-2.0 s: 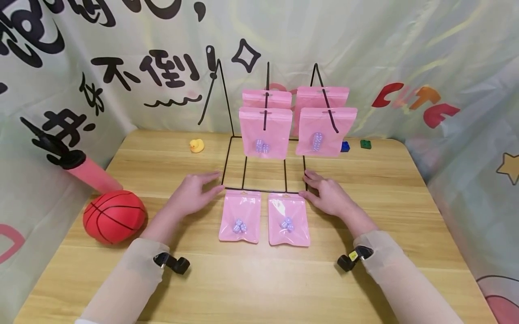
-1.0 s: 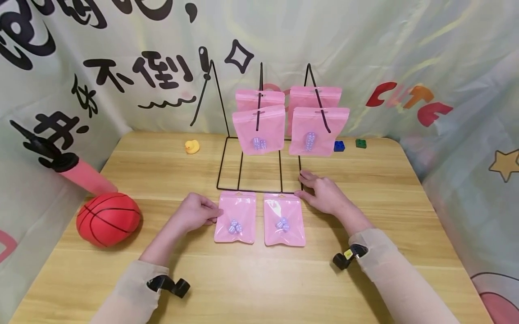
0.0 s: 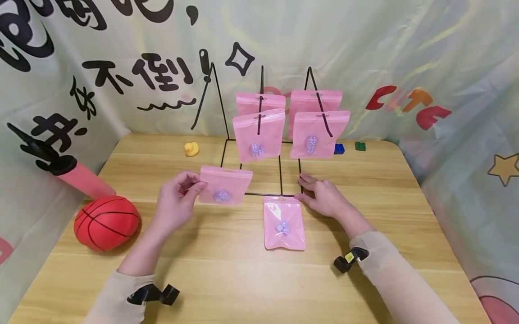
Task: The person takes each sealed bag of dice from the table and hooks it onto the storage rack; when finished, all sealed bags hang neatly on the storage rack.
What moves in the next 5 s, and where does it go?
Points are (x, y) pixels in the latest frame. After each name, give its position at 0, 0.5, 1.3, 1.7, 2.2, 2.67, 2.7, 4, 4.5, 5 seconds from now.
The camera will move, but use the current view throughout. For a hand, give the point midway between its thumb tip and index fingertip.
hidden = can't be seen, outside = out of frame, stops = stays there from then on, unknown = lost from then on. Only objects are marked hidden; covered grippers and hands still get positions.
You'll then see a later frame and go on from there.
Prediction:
pink sealed bag of dice: (225, 185) (199, 162) (196, 148) (200, 143) (203, 129) (206, 118) (206, 118) (208, 115) stops
left hand: (207, 184) (180, 162) (179, 147) (183, 140) (188, 125) (192, 115) (192, 115) (187, 119) (183, 133) (202, 160)

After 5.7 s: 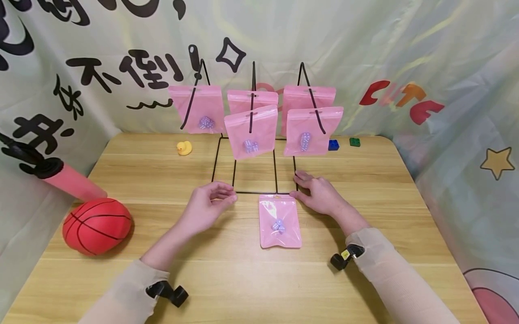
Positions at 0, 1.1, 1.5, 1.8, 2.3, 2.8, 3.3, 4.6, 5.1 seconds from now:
pink sealed bag of dice: (280, 221) (280, 221) (279, 221) (272, 215) (266, 204) (249, 194) (224, 178) (190, 146) (193, 137)
left hand: (239, 195) (267, 219) (266, 217) (260, 213) (252, 203) (234, 195) (205, 179) (173, 146) (176, 136)

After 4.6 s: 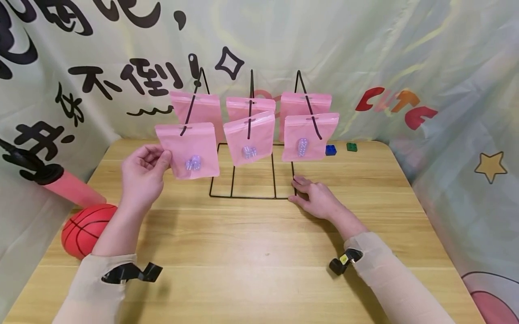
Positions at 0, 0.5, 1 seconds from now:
pink sealed bag of dice: (190, 151) (192, 142) (195, 134)
left hand: (173, 151) (176, 142) (179, 133)

